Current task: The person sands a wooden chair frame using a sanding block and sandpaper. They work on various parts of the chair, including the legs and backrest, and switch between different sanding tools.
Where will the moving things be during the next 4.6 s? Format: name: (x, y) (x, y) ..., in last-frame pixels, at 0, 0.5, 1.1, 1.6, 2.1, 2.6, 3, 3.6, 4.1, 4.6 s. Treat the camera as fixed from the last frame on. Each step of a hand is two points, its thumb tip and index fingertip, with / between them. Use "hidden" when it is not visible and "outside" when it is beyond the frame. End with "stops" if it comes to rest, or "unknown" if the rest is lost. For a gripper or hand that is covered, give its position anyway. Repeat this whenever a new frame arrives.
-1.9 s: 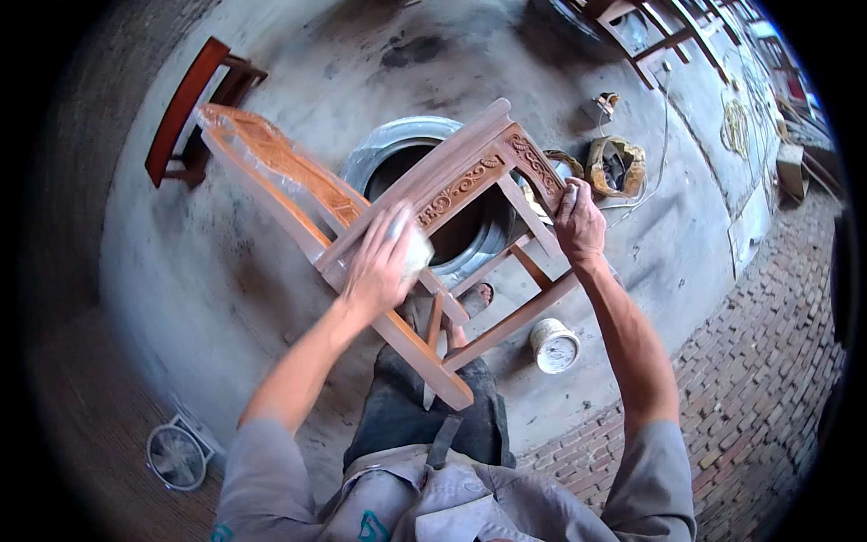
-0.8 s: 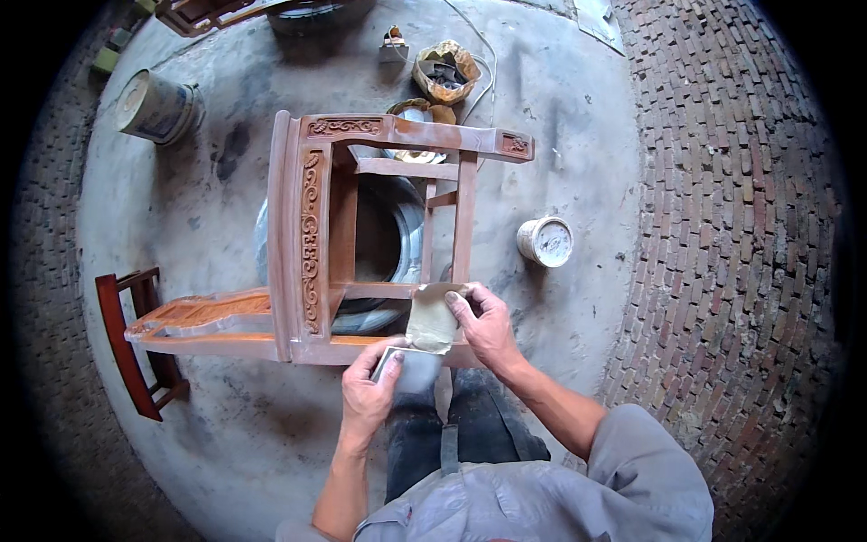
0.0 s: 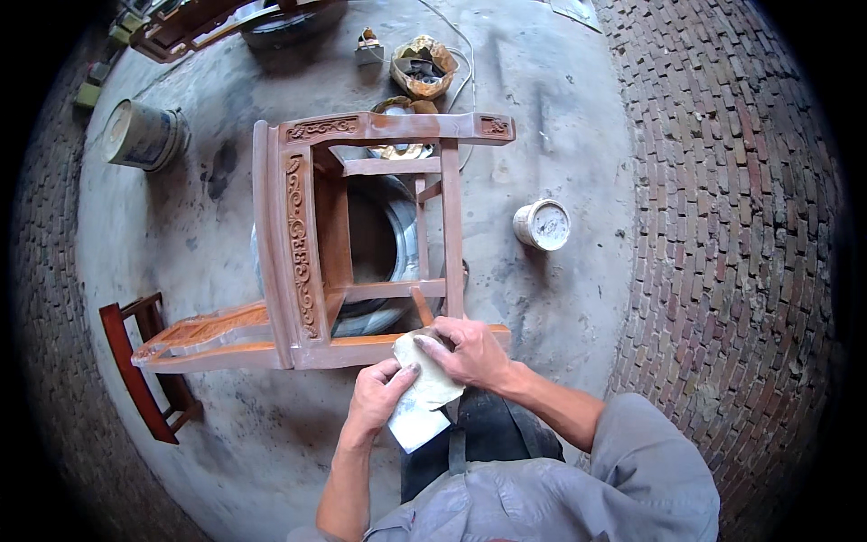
carved wooden chair frame: (299, 247) (299, 247) (301, 236) (281, 238) (276, 241) (277, 241) (282, 244) stops
pale blue-white sanding block: (419, 424) (427, 413) (323, 291) (277, 275) (276, 279) (274, 283) (279, 280) stops
cream sandpaper sheet: (427, 371) (444, 369) (489, 258) (506, 156) (509, 161) (507, 164) (499, 152) (482, 157) (483, 165) (507, 169)
left hand: (415, 370)/(421, 367) (420, 363)/(428, 356) (288, 248)/(293, 260) (245, 251)/(240, 257) (244, 256)/(237, 259) (244, 259)/(238, 263) (248, 257)/(240, 260) stops
right hand: (423, 343)/(428, 334) (435, 348)/(420, 335) (491, 275)/(491, 229) (511, 168)/(515, 134) (511, 177)/(517, 136) (511, 183)/(513, 142) (501, 165)/(489, 121) (483, 156)/(467, 116) (488, 169)/(472, 125) (510, 169)/(488, 129)

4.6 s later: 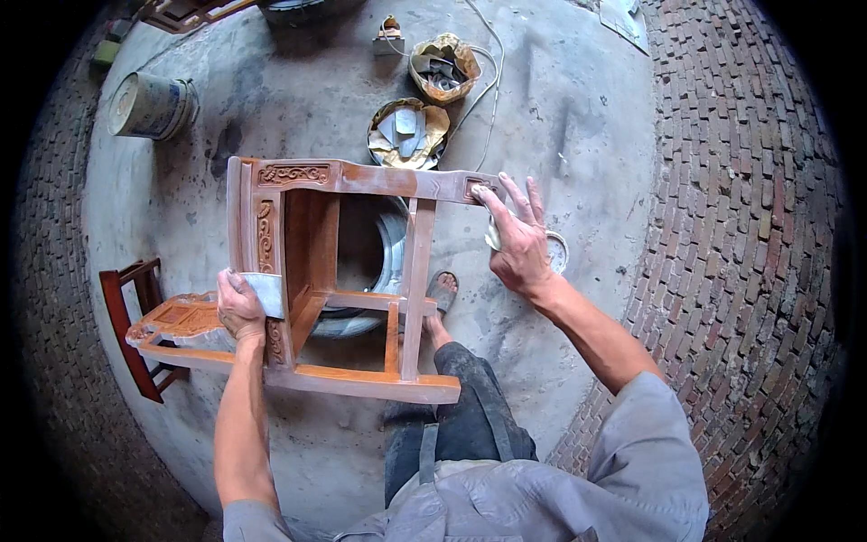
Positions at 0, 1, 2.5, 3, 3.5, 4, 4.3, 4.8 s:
pale blue-white sanding block: (264, 294) (262, 293) (265, 294) (270, 293) (271, 290) (273, 293) (277, 293) (281, 288)
cream sandpaper sheet: (492, 230) (492, 220) (454, 251) (461, 217) (420, 212) (435, 210) (386, 203) (362, 202)
right hand: (497, 228)/(480, 184) (501, 220)/(477, 182) (459, 262)/(446, 212) (468, 226)/(457, 181) (435, 227)/(428, 176) (431, 225)/(435, 175) (397, 218)/(381, 167) (379, 215)/(360, 168)

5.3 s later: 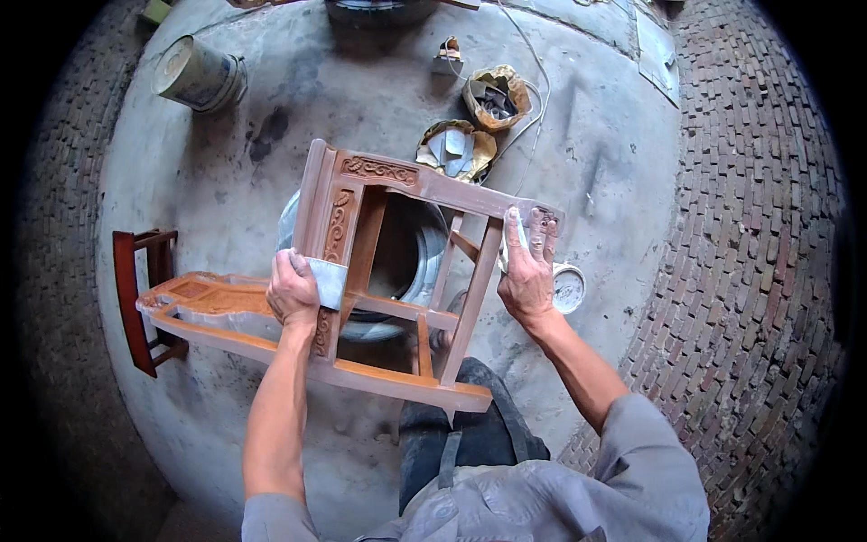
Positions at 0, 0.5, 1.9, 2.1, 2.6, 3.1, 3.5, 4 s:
carved wooden chair frame: (332, 255) (343, 251) stops
pale blue-white sanding block: (327, 282) (337, 279) (343, 279) (345, 281) (347, 277) (342, 281) (344, 279) (346, 276)
cream sandpaper sheet: (509, 237) (441, 214) (368, 180) (367, 182) (391, 185) (442, 216) (401, 211) (351, 189)
left hand: (296, 252)/(292, 254) (303, 248)/(299, 252) (307, 246)/(303, 256) stops
right hand: (498, 252)/(500, 212) (448, 236)/(441, 189) (380, 192)/(364, 152) (371, 191)/(353, 153) (404, 199)/(383, 158) (449, 230)/(428, 190) (411, 224)/(392, 180) (364, 199)/(343, 167)

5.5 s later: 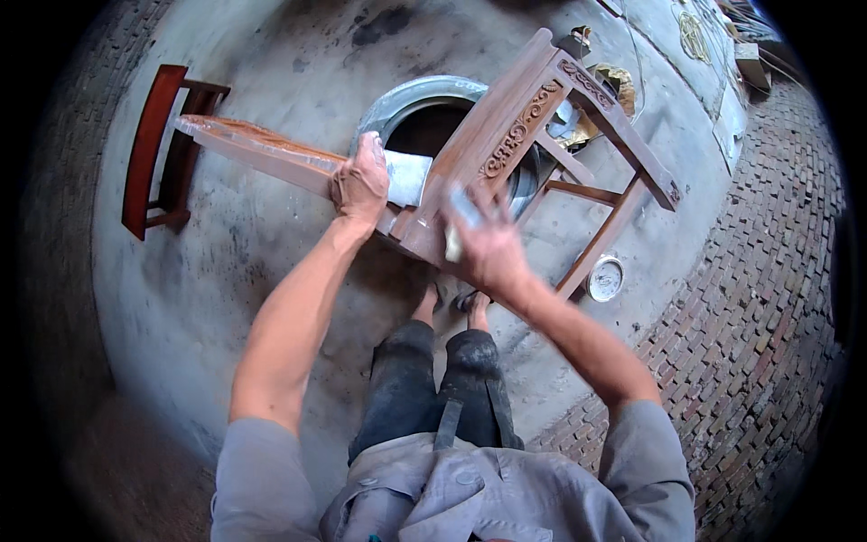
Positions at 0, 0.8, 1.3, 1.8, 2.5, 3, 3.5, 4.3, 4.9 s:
carved wooden chair frame: (488, 165) (490, 156) (493, 159) (495, 162) (496, 160) (495, 164) (474, 181) (503, 162) (481, 192)
pale blue-white sanding block: (406, 179) (397, 180) (397, 182) (404, 184) (401, 186) (403, 186) (403, 190) (409, 162) (406, 161)
cream sandpaper sheet: (457, 228) (531, 158) (533, 147) (560, 74) (621, 136) (538, 63) (510, 104) (437, 228) (489, 123)
left hand: (380, 142)/(373, 135) (376, 148)/(372, 143) (378, 152)/(374, 148) (380, 154)/(376, 151) (379, 157)/(375, 154) (381, 153)/(377, 150) (382, 157)/(378, 154) (375, 137)/(370, 126) (378, 140)/(377, 132)
right hand: (466, 241)/(448, 198) (538, 179)/(520, 141) (536, 168)/(529, 122) (557, 94)/(561, 52) (609, 146)/(625, 121) (526, 77)/(548, 47) (493, 115)/(525, 77) (443, 252)/(421, 211) (494, 137)/(480, 105)

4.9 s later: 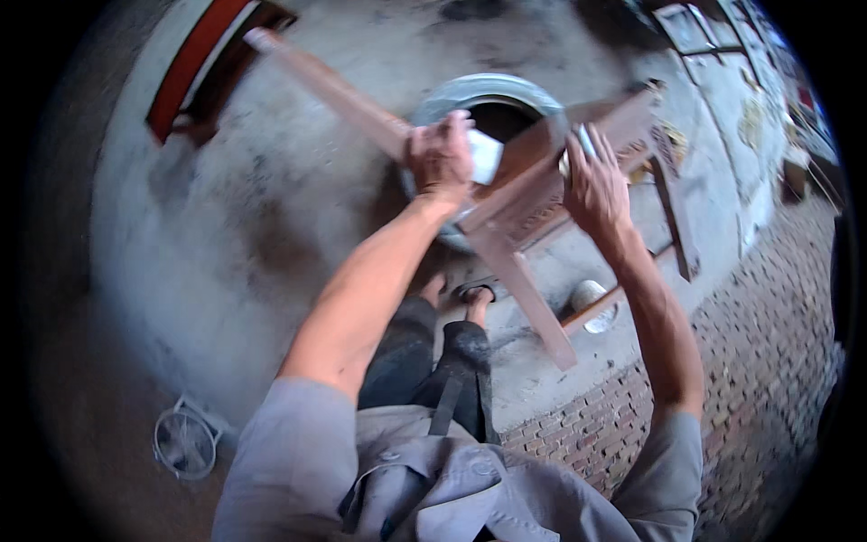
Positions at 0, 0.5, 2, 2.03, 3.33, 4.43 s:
carved wooden chair frame: (542, 210) (546, 212) (555, 197) (562, 191) (541, 183) (552, 186)
pale blue-white sanding block: (482, 156) (489, 154) (481, 160) (472, 160) (455, 162) (457, 162)
cream sandpaper sheet: (572, 153) (562, 174) (534, 209) (528, 225) (610, 107) (625, 102)
left hand: (463, 126)/(464, 118) (479, 123)/(471, 116) (461, 132)/(461, 120) (460, 132)/(459, 120) (438, 135)/(434, 125) (442, 133)/(438, 122)
right hand: (572, 167)/(570, 133) (563, 184)/(555, 152) (493, 245)/(515, 198) (499, 252)/(519, 206) (587, 114)/(621, 100) (619, 129)/(617, 94)

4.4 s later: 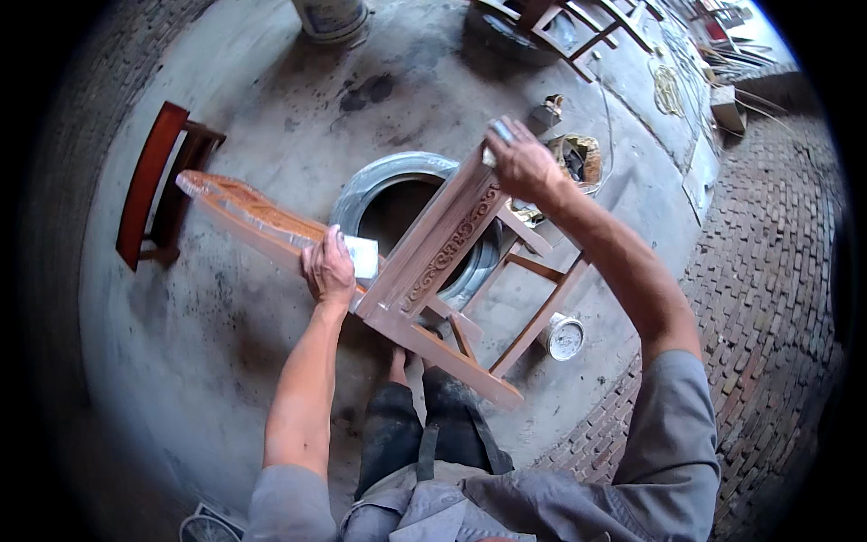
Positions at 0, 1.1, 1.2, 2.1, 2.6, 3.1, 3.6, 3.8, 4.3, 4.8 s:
cream sandpaper sheet: (493, 145) (493, 214) (469, 250) (422, 328) (488, 254) (520, 185) (509, 174) (509, 170) (498, 192) (506, 189)
right hand: (495, 172)/(484, 141) (489, 226)/(473, 188) (473, 257)/(457, 220) (435, 343)/(412, 315) (495, 272)/(481, 238) (529, 212)/(524, 175) (519, 204)/(513, 168) (515, 195)/(512, 162) (505, 204)/(498, 168) (524, 212)/(512, 186)

